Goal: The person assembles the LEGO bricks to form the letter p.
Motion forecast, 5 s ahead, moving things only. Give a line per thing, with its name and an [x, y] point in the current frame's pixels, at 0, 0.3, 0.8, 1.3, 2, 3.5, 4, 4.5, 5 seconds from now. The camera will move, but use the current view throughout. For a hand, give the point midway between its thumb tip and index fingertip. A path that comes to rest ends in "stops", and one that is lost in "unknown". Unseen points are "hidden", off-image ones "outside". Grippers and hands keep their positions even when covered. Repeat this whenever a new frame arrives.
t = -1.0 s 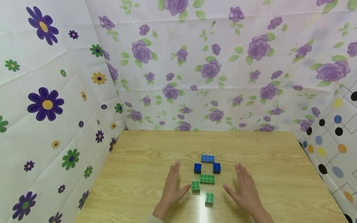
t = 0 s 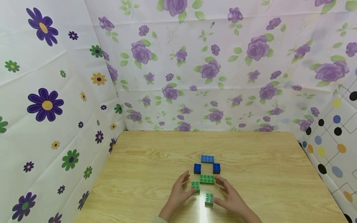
small green square brick: [195, 186] [195, 186] [195, 187] [195, 186] [195, 186] [199, 181] [204, 185] stops
small green square brick: [209, 199] [209, 199] [209, 199] [209, 199] [209, 195] [207, 190] stops
left hand: [190, 178] [191, 179] [193, 183] [192, 184] [192, 184] [196, 179] [201, 183] stops
right hand: [210, 183] [208, 188] [207, 192] [207, 194] [207, 191] [205, 186] stops

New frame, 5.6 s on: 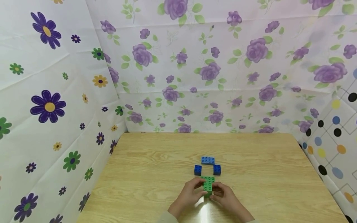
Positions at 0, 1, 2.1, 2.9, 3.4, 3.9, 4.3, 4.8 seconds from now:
long green brick: [209, 180] [209, 180] [209, 180] [208, 180] [209, 179] [214, 180] [218, 179] [217, 179]
right hand: [206, 188] [206, 188] [211, 176] [207, 178] [208, 178] [212, 178] [216, 177] [216, 177]

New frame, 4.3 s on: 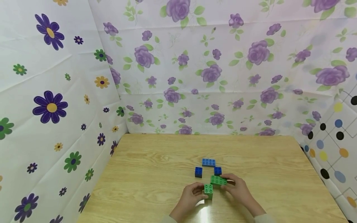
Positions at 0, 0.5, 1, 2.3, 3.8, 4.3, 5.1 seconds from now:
long green brick: [219, 181] [218, 181] [213, 187] stops
right hand: [217, 179] [216, 179] [212, 183] [207, 183] [207, 188] stops

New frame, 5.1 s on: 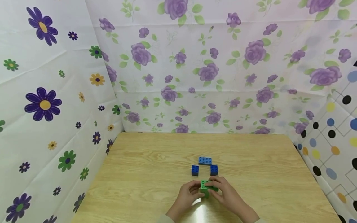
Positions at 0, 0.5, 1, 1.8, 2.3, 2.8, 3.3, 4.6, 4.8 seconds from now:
dark blue square brick: [195, 170] [195, 170] [195, 170] [195, 170] [195, 170] [195, 170] [196, 169] [206, 167] [208, 169]
right hand: [203, 186] [203, 186] [207, 174] [198, 163] [193, 166] [192, 167] [194, 166] [205, 163] [206, 164]

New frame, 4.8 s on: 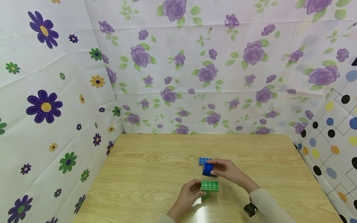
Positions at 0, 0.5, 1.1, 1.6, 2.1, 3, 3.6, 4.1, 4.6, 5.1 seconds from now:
dark blue square brick: [208, 170] [208, 177] [207, 181] stops
right hand: [206, 165] [207, 172] [206, 177] [205, 178] [204, 178] [205, 181] [204, 182] [204, 181] [212, 166] [213, 164]

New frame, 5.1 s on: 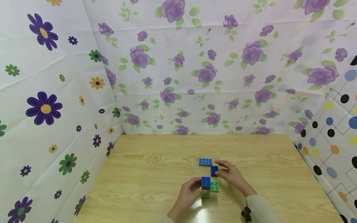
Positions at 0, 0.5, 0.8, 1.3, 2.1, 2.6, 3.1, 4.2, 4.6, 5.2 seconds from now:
dark blue square brick: [215, 170] [215, 171] [214, 171] [215, 170] [217, 172] [219, 177] [221, 182] stops
right hand: [212, 165] [212, 167] [211, 167] [212, 167] [214, 167] [217, 172] [218, 177] [216, 180] [217, 177] [215, 162]

